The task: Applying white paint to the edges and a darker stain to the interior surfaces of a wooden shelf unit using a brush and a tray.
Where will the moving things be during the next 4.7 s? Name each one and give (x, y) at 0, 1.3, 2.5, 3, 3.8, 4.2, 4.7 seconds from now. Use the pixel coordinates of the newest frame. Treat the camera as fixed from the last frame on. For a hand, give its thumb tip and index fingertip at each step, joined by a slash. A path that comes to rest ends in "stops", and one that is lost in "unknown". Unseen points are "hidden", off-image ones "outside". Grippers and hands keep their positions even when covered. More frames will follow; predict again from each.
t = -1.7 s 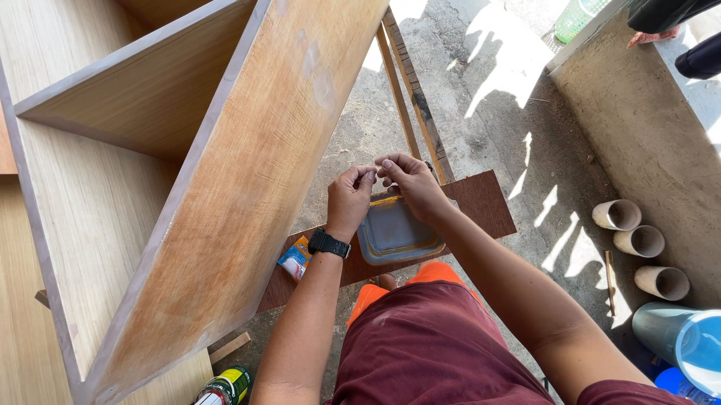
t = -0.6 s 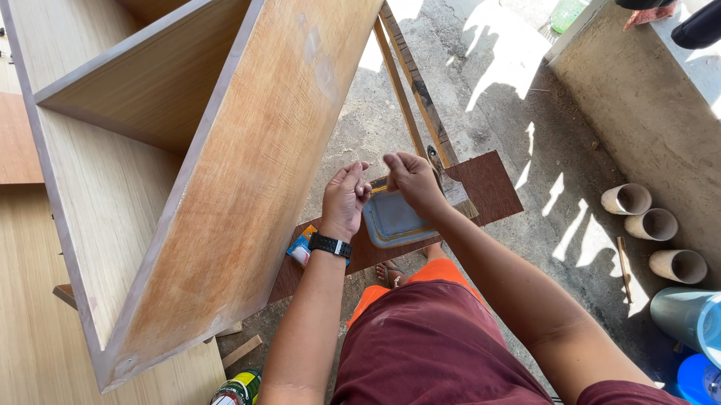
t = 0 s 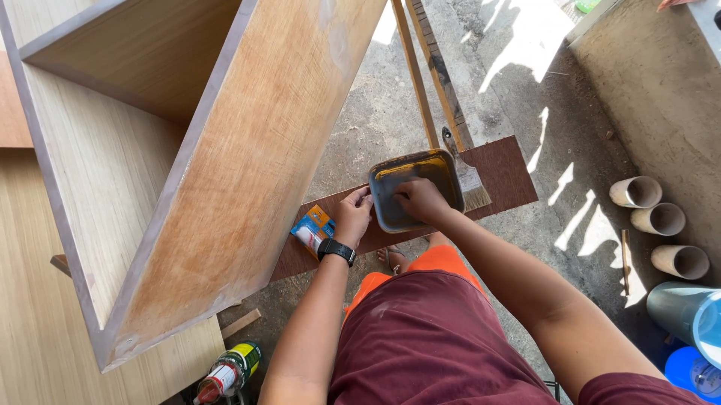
gray plastic paint tray: (416, 190) (422, 205) stops
left hand: (373, 196)/(372, 188) (383, 216)/(379, 200) stops
right hand: (396, 194)/(393, 192) (384, 206)/(386, 209) (383, 202)/(385, 204) (385, 201)/(384, 200) (370, 134)/(371, 135) (370, 137)/(367, 129) (371, 147)/(376, 149)

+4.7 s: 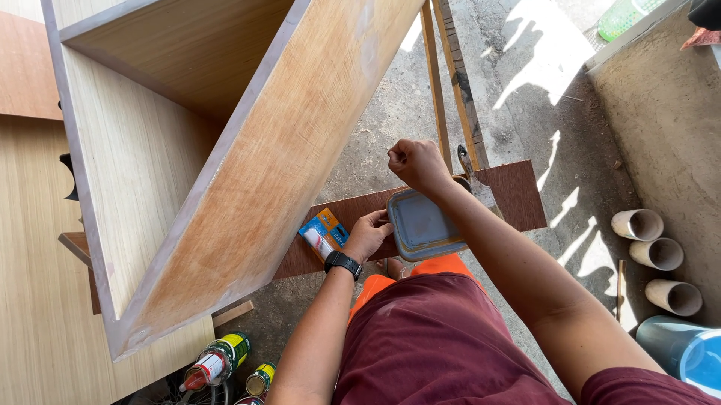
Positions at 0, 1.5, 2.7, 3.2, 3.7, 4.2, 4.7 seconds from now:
right hand: (392, 155)/(396, 157) (409, 154)/(407, 127) (400, 216)/(399, 215) (400, 215)/(400, 217) (400, 208)/(397, 209) stops

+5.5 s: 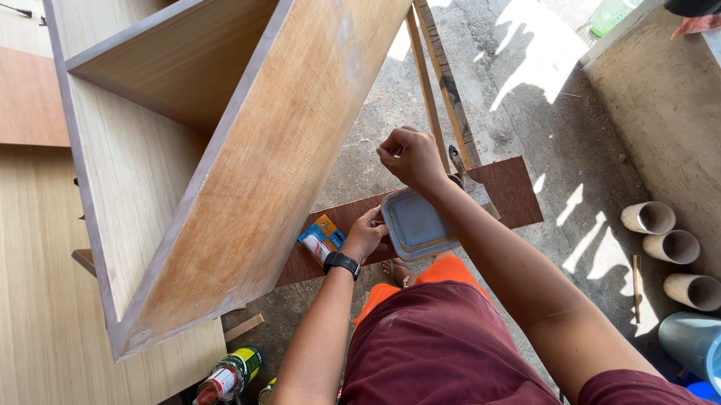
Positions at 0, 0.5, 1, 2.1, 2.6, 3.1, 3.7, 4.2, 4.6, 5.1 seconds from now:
left hand: (390, 229)/(387, 205) (392, 228)/(389, 204) (382, 208)/(382, 197) stops
right hand: (381, 150)/(383, 149) (391, 149)/(389, 143) (396, 217)/(399, 218) (391, 221)/(396, 223) (394, 206)/(395, 202) (396, 197)/(398, 195) (408, 124)/(407, 129) (395, 231)/(399, 230) (393, 225)/(396, 223) (394, 208)/(395, 204)

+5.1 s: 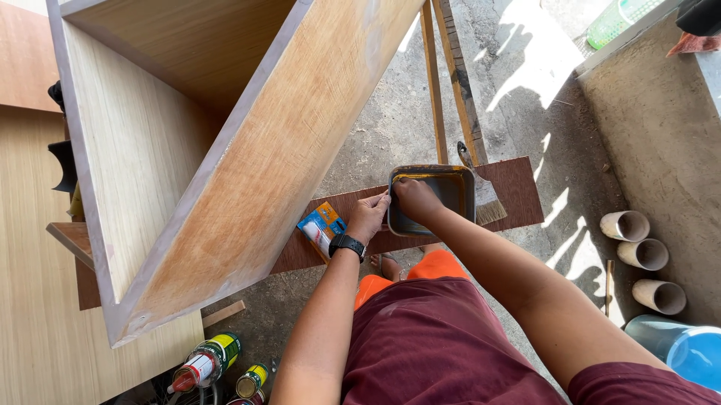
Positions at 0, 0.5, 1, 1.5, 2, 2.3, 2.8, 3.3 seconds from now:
right hand: (399, 197)/(400, 193) (409, 191)/(412, 192) (410, 120)/(428, 98) (403, 211)/(404, 210) (403, 196)/(403, 198) (402, 190)/(402, 192) (401, 202)/(401, 202) (399, 190)/(398, 186)

